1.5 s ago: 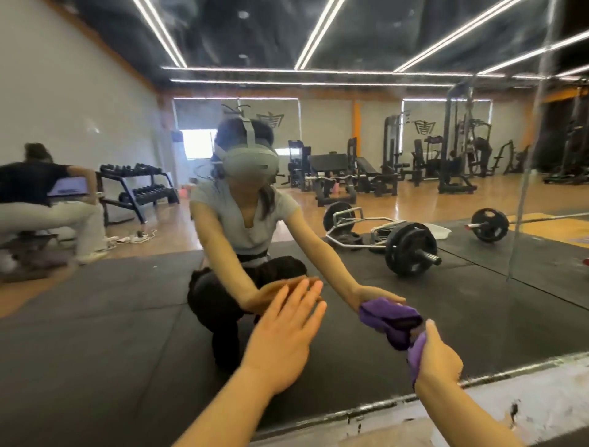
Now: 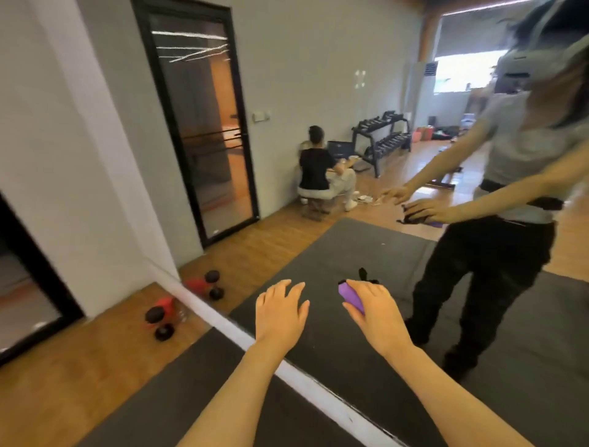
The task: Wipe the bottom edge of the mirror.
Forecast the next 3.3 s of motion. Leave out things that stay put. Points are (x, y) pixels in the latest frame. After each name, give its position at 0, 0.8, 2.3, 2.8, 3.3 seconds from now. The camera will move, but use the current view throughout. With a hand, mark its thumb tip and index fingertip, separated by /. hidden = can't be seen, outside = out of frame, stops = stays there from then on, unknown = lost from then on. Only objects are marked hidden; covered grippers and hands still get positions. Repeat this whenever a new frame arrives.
purple and black cloth: (352, 294) (86, 301) (89, 240) (130, 282) (148, 307)
left hand: (304, 292)/(300, 272) (28, 313)/(28, 301) (58, 228)/(60, 223) (109, 271)/(111, 266) (132, 301)/(133, 297)
right hand: (344, 306)/(347, 282) (83, 315)/(82, 294) (83, 246)/(88, 238) (124, 288)/(130, 281) (145, 309)/(151, 302)

